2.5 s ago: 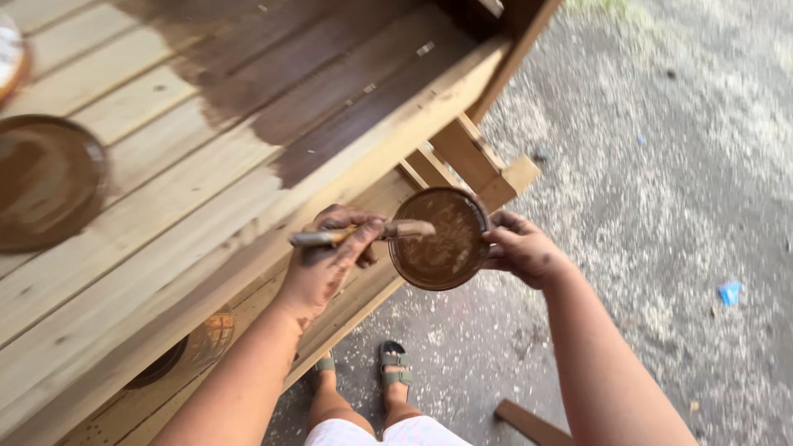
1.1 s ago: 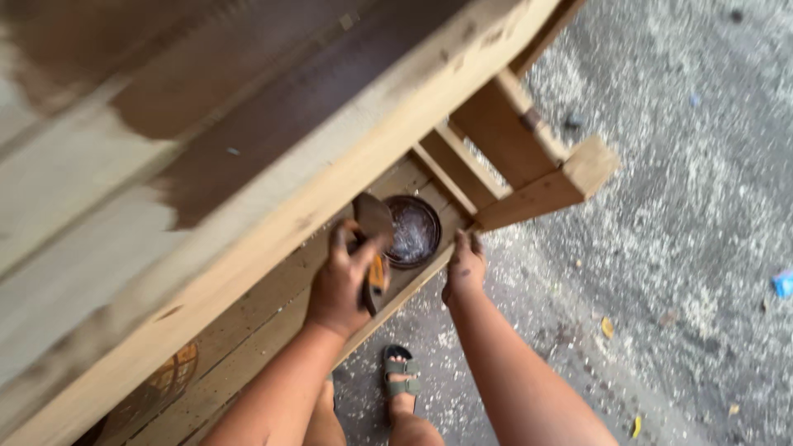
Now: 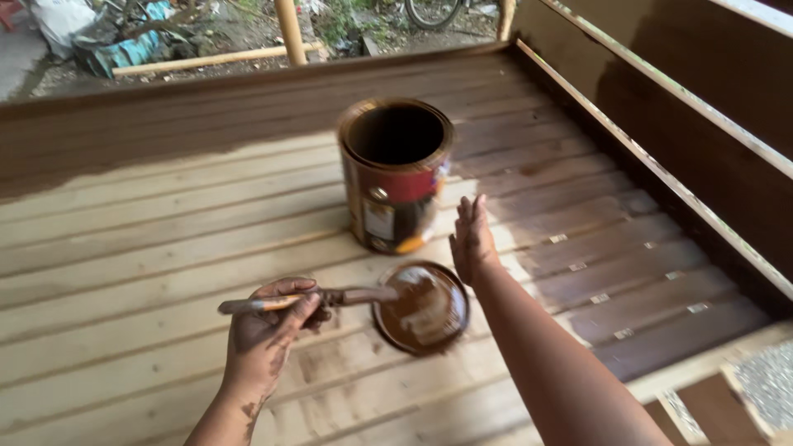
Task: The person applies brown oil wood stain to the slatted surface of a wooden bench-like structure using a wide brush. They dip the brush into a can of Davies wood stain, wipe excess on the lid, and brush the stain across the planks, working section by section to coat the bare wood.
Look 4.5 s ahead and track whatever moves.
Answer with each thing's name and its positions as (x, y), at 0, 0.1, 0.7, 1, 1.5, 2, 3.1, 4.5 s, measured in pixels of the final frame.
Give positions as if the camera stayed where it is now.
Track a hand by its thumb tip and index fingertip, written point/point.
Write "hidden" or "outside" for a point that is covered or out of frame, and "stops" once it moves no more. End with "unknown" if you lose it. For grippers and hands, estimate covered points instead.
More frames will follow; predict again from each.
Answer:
wide paintbrush with orange handle: (312, 299) (304, 290) (230, 176) (325, 136) (303, 134) (284, 133) (310, 232) (363, 283)
Davies wood stain can: (395, 177) (395, 177) (405, 186) (367, 197) (322, 195) (320, 182) stops
left hand: (310, 301)/(311, 288) (302, 293)/(300, 281) (184, 172)/(213, 162) (332, 125)/(329, 123) (328, 178)/(331, 174) (261, 108)/(264, 114) (258, 239)/(275, 236) (367, 275)/(352, 278)
right hand: (485, 199)/(463, 197) (479, 190)/(460, 188) (454, 187)/(438, 189) (420, 205)/(418, 206) (382, 234)/(382, 227) (453, 263)/(469, 246) (456, 291)/(462, 270) (446, 296)/(459, 276)

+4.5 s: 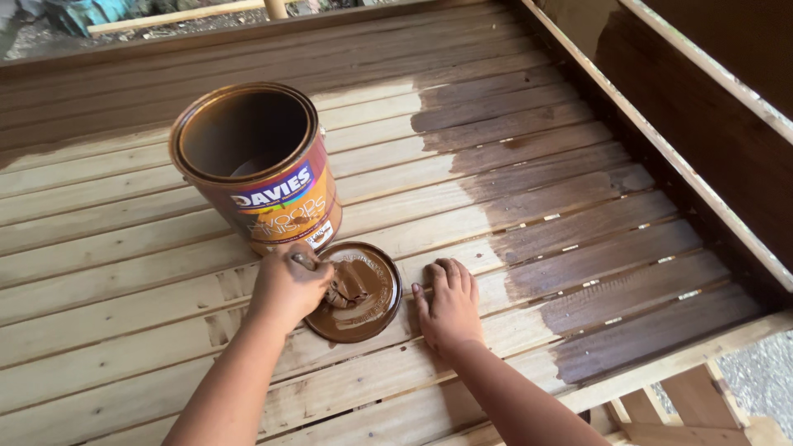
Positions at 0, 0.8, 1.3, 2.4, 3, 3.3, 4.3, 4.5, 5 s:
wide paintbrush with orange handle: (325, 278) (326, 303) (221, 157) (201, 119) (204, 192) (275, 276) (332, 331) (314, 319) (313, 322)
left hand: (329, 270)/(314, 273) (328, 320)/(326, 306) (222, 185)/(215, 160) (175, 109)/(179, 110) (155, 207)/(169, 204) (248, 298)/(249, 284) (327, 348)/(326, 335) (307, 340)/(303, 320) (315, 339)/(312, 296)

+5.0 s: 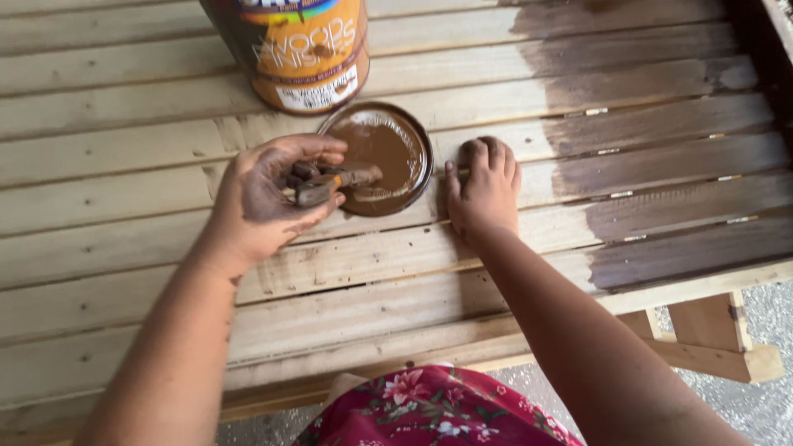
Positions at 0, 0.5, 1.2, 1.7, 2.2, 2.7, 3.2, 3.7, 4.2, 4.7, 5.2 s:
wide paintbrush with orange handle: (335, 182) (317, 173) (318, 174) (314, 170) (307, 177) (305, 179) (283, 160) (279, 157) (163, 159) (110, 188) (132, 188)
Davies wood stain can: (295, 31) (295, 31) (295, 31) outside outside outside outside outside outside outside outside
large round stain-covered lid: (375, 157) (375, 157) (375, 157) (375, 157) (375, 157) (375, 157) (375, 157) (361, 163) (252, 181) (223, 187) (223, 187)
left hand: (336, 202)/(336, 151) (336, 164)/(326, 151) (329, 174)/(317, 164) (327, 171)/(319, 160) (324, 176)/(316, 163) (324, 173)/(317, 166) (291, 155)/(295, 147) (286, 152)/(289, 142) (171, 152)/(173, 139) (107, 179)/(114, 167) (132, 180)/(136, 174)
right hand: (450, 166)/(470, 143) (448, 167)/(470, 142) (420, 63)/(421, 53) (364, 6)/(349, 26) (230, 19)/(226, 49) (185, 6)/(189, 40) (305, 20)/(316, 40) (412, 105)/(422, 137) (311, 127)/(325, 153) (234, 34)/(252, 44) (196, 4)/(194, 18)

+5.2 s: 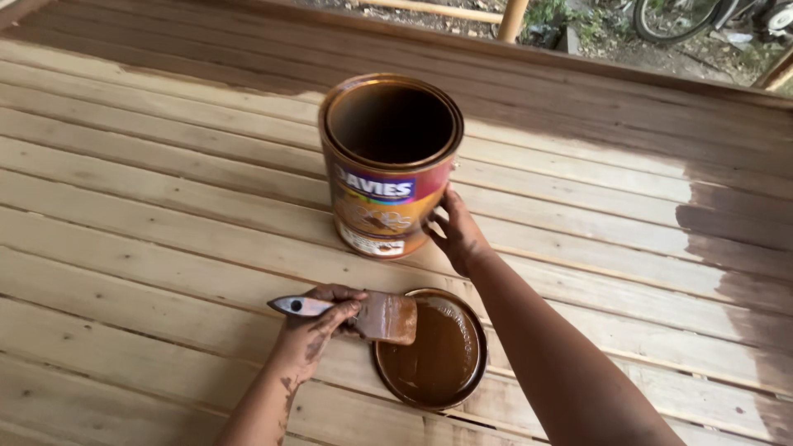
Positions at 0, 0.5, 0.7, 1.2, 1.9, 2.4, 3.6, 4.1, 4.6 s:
wide paintbrush with orange handle: (347, 311) (327, 313) (339, 300) (385, 298) (435, 215) (483, 142) (451, 103) (667, 139) (445, 119)
Davies wood stain can: (389, 167) (294, 173) (287, 180) (287, 180) (287, 180) hidden hidden hidden hidden
left hand: (352, 306)/(353, 299) (333, 307)/(339, 297) (343, 292)/(347, 285) (395, 294)/(394, 289) (431, 210)/(436, 202) (495, 134)/(493, 135) (458, 103)/(458, 99) (676, 150)/(666, 148) (458, 120)/(454, 114)
right hand: (448, 188)/(432, 189) (382, 196)/(366, 195) (426, 209)/(403, 202) (557, 337)/(559, 308) (596, 310)/(631, 285) (597, 282)/(652, 264) stops

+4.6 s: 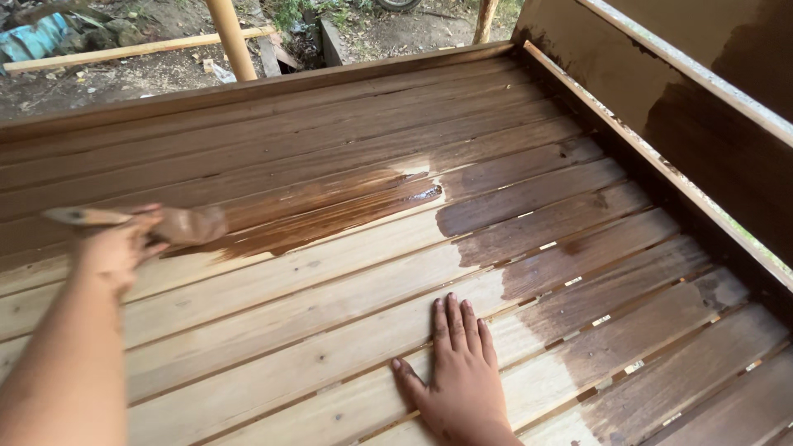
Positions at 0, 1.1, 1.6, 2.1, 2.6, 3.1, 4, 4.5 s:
wide paintbrush with orange handle: (146, 222) (187, 208) (439, 141) (283, 179) (385, 154) (235, 190) (212, 200) (384, 155)
left hand: (165, 216)/(160, 208) (199, 204)/(195, 197) (447, 138)/(441, 134) (291, 180)/(285, 172) (391, 149)/(386, 143) (250, 186)/(249, 186) (224, 196)/(225, 186) (395, 149)/(390, 143)
right hand: (397, 359)/(443, 293) (393, 366)/(442, 298) (412, 362)/(440, 307) stops

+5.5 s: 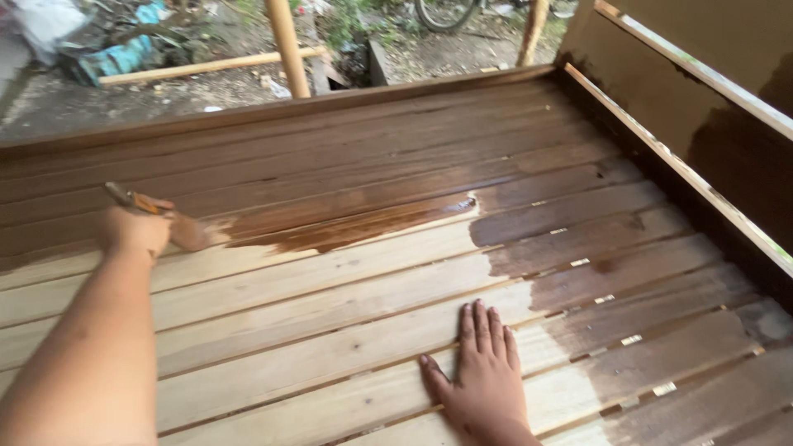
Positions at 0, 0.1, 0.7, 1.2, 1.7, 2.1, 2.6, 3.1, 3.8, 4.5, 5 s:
wide paintbrush with orange handle: (159, 213) (145, 208) (375, 181) (117, 207) (290, 196) (106, 217) (296, 202) (97, 226) (310, 205) (277, 207) (361, 186)
left hand: (164, 208)/(164, 201) (149, 206)/(149, 198) (388, 178)/(389, 170) (126, 216)/(131, 206) (300, 185)/(301, 179) (104, 217)/(116, 224) (312, 203)/(311, 194) (108, 226)/(109, 228) (325, 200)/(324, 193) (274, 215)/(262, 199) (371, 184)/(368, 180)
right hand: (423, 357)/(472, 299) (425, 355)/(471, 297) (430, 356)/(475, 297) (432, 354)/(475, 296) (405, 338)/(454, 286) (402, 339)/(452, 286) (400, 342)/(452, 288) (401, 337)/(451, 285) (389, 348)/(447, 296) stops

